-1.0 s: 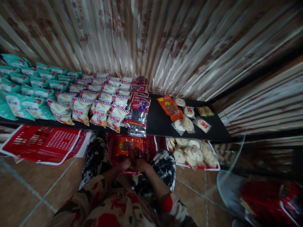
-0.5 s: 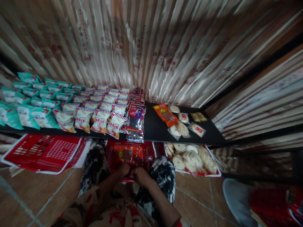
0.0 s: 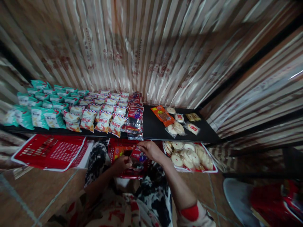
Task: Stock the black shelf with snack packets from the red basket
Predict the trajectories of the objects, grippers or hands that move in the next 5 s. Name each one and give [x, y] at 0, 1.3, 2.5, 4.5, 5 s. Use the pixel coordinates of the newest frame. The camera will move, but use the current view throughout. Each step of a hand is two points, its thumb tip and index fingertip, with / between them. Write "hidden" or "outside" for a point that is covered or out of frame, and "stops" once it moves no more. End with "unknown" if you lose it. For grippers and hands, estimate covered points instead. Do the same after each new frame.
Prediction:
dark red foil snack packet: [137, 158] [140, 136] [143, 101] [136, 94] [137, 94]
right hand: [139, 148]/[137, 150] [143, 139]/[143, 136] [145, 104]/[148, 99] [138, 95]/[138, 94] [141, 96]/[139, 95]

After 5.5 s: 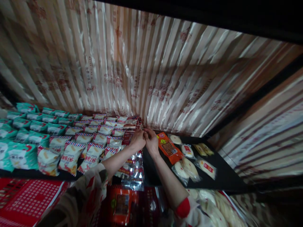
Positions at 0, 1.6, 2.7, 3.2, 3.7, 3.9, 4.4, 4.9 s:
dark red foil snack packet: hidden outside outside [135, 219] [139, 197] [137, 185] [136, 136] [132, 123]
left hand: [143, 135]/[146, 134] outside unknown
right hand: [146, 132]/[144, 130] outside outside outside [143, 209]/[142, 195] [143, 197]/[142, 186] [140, 138]/[140, 135] [134, 125]/[136, 120]

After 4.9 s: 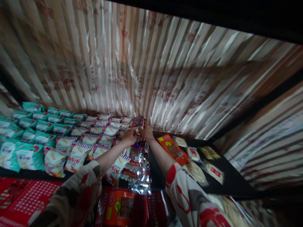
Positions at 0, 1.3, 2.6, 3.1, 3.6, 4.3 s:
left hand: [135, 136]/[136, 134] [137, 128]/[136, 130] [146, 219]/[152, 220] unknown
right hand: [140, 127]/[141, 122] [140, 127]/[140, 124] [157, 198]/[153, 190] unknown

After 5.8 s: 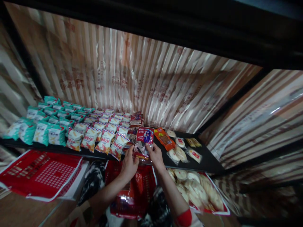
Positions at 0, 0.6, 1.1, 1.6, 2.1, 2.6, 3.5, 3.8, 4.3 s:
dark red foil snack packet: [144, 143] [139, 126] [137, 124] [136, 122] [136, 120] [137, 120] [139, 118] [139, 117] [142, 118]
left hand: [136, 158]/[133, 146] [138, 150]/[138, 138] [139, 146]/[138, 135] [140, 141]/[138, 132] [138, 138]/[137, 129] [135, 128]/[135, 123] [138, 121]/[137, 121] [140, 122]/[137, 120] [142, 124]/[140, 121]
right hand: [146, 144]/[146, 145] [141, 128]/[141, 129] [139, 125]/[145, 119] [137, 125]/[140, 119] [136, 126]/[139, 119] [136, 126]/[137, 122] [139, 126]/[141, 121] [140, 128]/[142, 123] [143, 131]/[144, 126]

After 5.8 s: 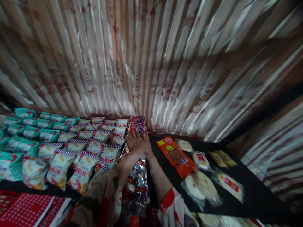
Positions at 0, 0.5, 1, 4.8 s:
dark red foil snack packet: [137, 128] [136, 128] [136, 129] [124, 145]
left hand: [148, 139]/[144, 134] [140, 137]/[136, 130] [142, 137]/[135, 130] outside
right hand: [126, 139]/[125, 136] [146, 134]/[145, 130] [149, 136]/[147, 132] outside

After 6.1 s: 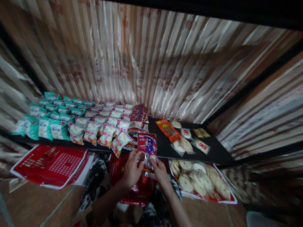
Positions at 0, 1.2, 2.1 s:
dark red foil snack packet: [147, 150] [136, 125] [135, 121]
left hand: [140, 162]/[141, 152] [133, 155]/[136, 146] [131, 154]/[136, 145]
right hand: [150, 156]/[146, 158] [139, 128]/[141, 122] [134, 127]/[131, 123]

